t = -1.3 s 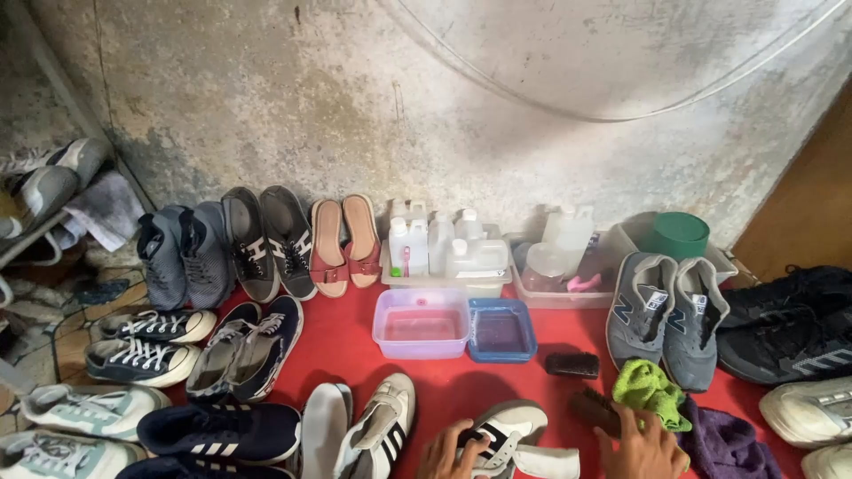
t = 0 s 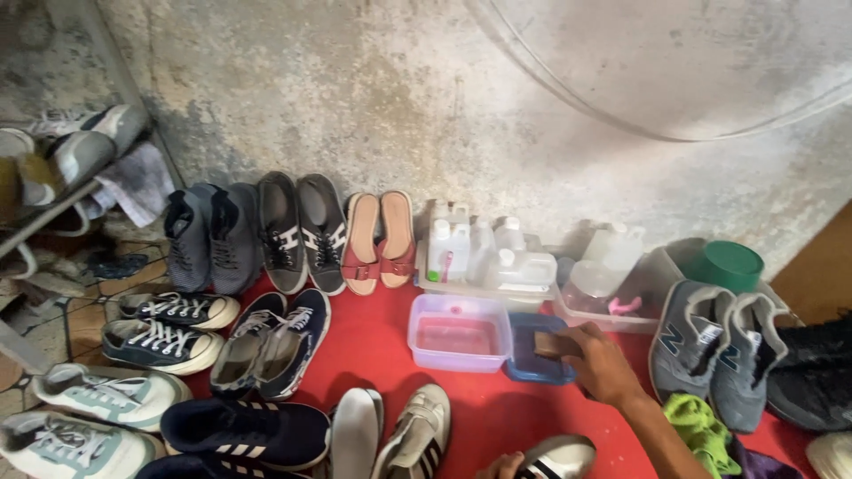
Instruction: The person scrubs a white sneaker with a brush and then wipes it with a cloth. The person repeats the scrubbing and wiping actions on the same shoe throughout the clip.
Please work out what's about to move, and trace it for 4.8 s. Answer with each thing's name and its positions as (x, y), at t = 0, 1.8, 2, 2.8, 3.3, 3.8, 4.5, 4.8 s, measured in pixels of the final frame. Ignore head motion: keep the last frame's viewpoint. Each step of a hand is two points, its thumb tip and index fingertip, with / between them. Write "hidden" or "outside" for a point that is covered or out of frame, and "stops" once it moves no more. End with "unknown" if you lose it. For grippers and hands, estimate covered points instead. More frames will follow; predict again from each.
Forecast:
white sneaker with black stripes: hidden hidden (542, 461) (530, 476) (551, 478) (550, 478) outside outside
brown wooden scrub brush: (555, 346) (565, 336) (576, 375) outside outside outside outside outside
right hand: (568, 361)/(559, 333) (565, 351)/(580, 341) (577, 404)/(590, 378) outside outside outside outside outside

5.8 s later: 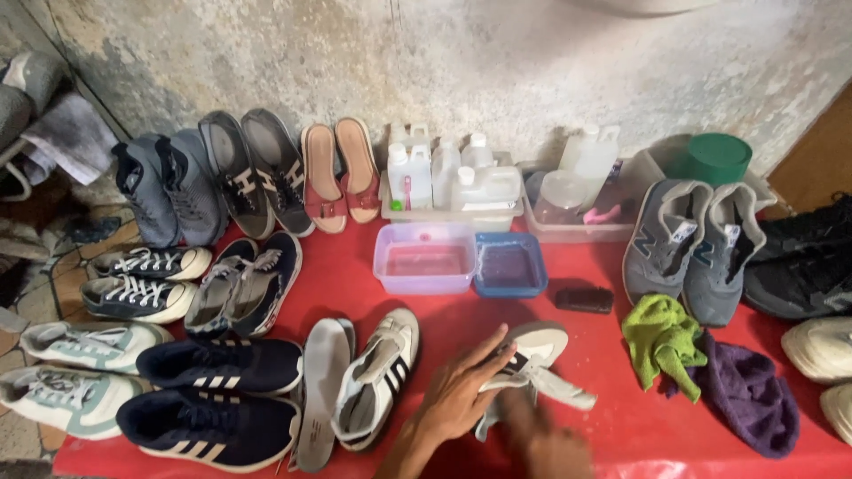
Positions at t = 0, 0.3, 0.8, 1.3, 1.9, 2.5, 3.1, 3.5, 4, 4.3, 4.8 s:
white sneaker with black stripes: (518, 373) (521, 375) (520, 373) (519, 366) (523, 366) (525, 374) (523, 369) (526, 367) (532, 372) stops
brown wooden scrub brush: (518, 415) (509, 433) (512, 426) (519, 409) (520, 418) (529, 414) (522, 413) (517, 417) (510, 442) (524, 427) (511, 443)
left hand: (494, 386)/(516, 344) (505, 382)/(518, 345) (505, 382)/(517, 342) (509, 381)/(515, 339) (511, 390)/(523, 345) (510, 386)/(523, 347) (511, 382)/(520, 339) (514, 387)/(518, 336) (513, 392)/(526, 344) (514, 397)/(536, 355) (513, 393)/(529, 348)
right hand: (515, 419)/(508, 383) (511, 422)/(503, 404) (517, 417)/(510, 383) (518, 394)/(517, 370) (522, 423)/(507, 401) (528, 420)/(522, 383) (522, 413)/(519, 373) (519, 432)/(515, 387) (489, 457)/(491, 419) outside/(494, 422) (524, 457)/(498, 435)

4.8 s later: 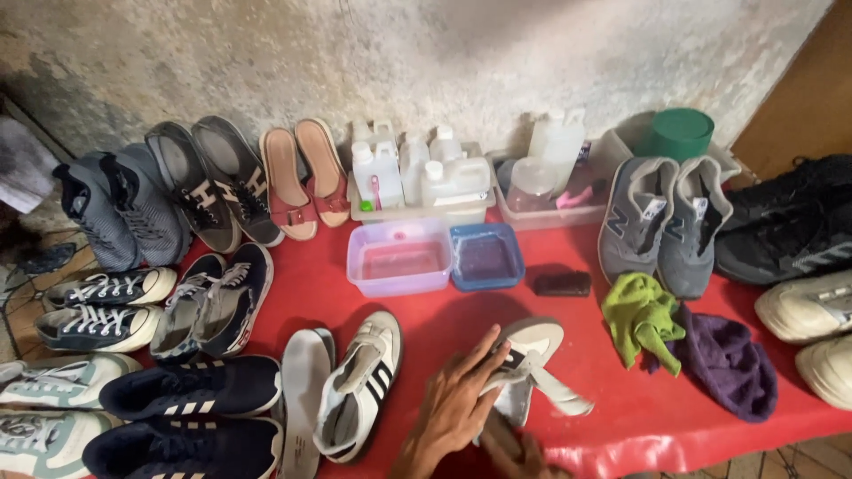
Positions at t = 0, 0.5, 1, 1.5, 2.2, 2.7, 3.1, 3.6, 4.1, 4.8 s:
brown wooden scrub brush: (501, 436) (504, 435) (512, 411) (509, 413) (522, 420) (519, 421) (517, 427) (511, 427) (513, 406) (539, 402)
left hand: (497, 388)/(508, 341) (500, 392)/(511, 344) (497, 387)/(504, 339) (492, 386)/(505, 340) (499, 400)/(507, 346) (500, 403)/(518, 357) (500, 403)/(516, 357) (500, 395)/(510, 348) (498, 384)/(500, 338) (494, 389)/(497, 340)
right hand: (514, 448)/(487, 430) (526, 399)/(515, 370) (515, 408)/(507, 376) (502, 449)/(500, 394) (511, 439)/(528, 389) (489, 440)/(482, 417) (487, 462)/(483, 432) (487, 472)/(481, 430) (497, 432)/(497, 419) (538, 412)/(535, 389)

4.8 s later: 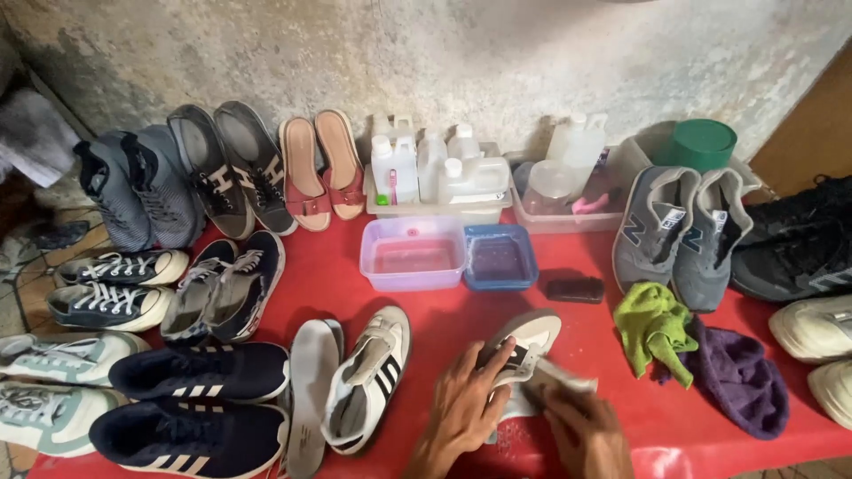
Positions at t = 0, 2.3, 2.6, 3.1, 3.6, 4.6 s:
brown wooden scrub brush: (549, 404) (517, 427) (504, 439) (510, 429) (513, 423) (533, 415)
right hand: (548, 414)/(546, 391) (530, 434)/(521, 401) (492, 443)/(491, 409) (503, 432)/(505, 394) (495, 445)/(503, 388) (580, 396)/(571, 378)

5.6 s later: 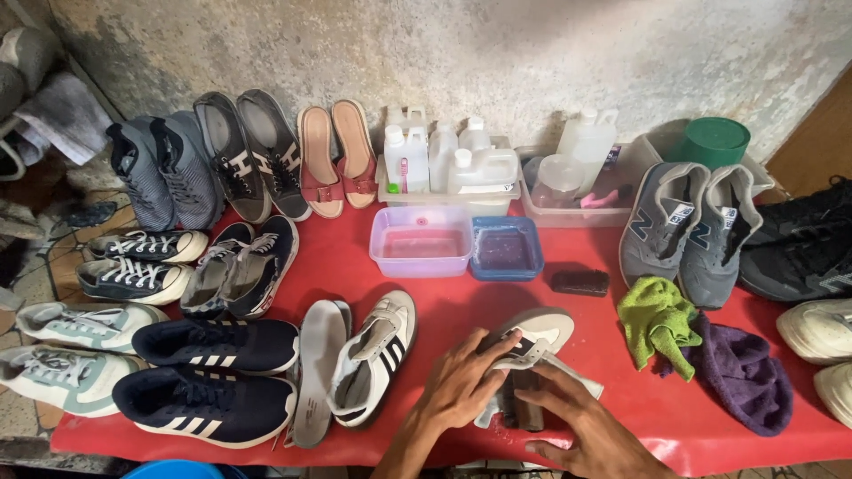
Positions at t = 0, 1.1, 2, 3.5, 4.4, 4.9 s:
right hand: (530, 446)/(517, 394) (498, 410)/(513, 374) (499, 404)/(518, 367) (500, 415)/(509, 374) (501, 424)/(500, 382) (499, 417)/(510, 373)

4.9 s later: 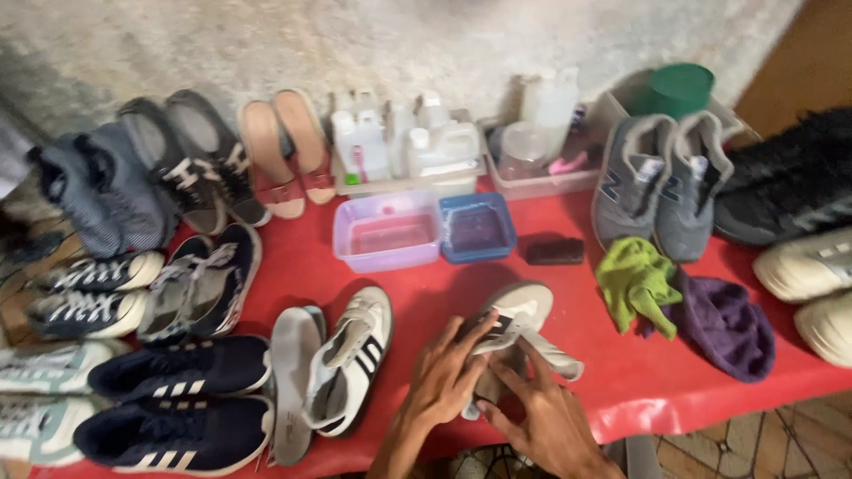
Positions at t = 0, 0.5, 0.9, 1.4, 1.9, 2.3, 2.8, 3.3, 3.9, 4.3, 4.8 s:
brown wooden scrub brush: (501, 377) (495, 387) (501, 383) (500, 392) (505, 378) (510, 378) (509, 373) (510, 377) (508, 394) (525, 379) (526, 390)
left hand: (482, 356)/(493, 314) (483, 363)/(496, 316) (485, 365)/(501, 316) (491, 368)/(503, 318) (486, 366)/(498, 315) (485, 365)/(497, 314) (486, 362)/(495, 313) (488, 363)/(496, 314) (493, 375)/(501, 322) (490, 371)/(500, 320) (488, 368)/(498, 318)
right hand: (485, 408)/(493, 360) (485, 408)/(491, 382) (488, 414)/(493, 368) (482, 417)/(493, 367) (492, 406)/(500, 358) (490, 401)/(504, 360) (486, 398)/(502, 353) (493, 410)/(504, 366) (493, 434)/(504, 374) (516, 392)/(529, 359) (518, 430)/(519, 376)

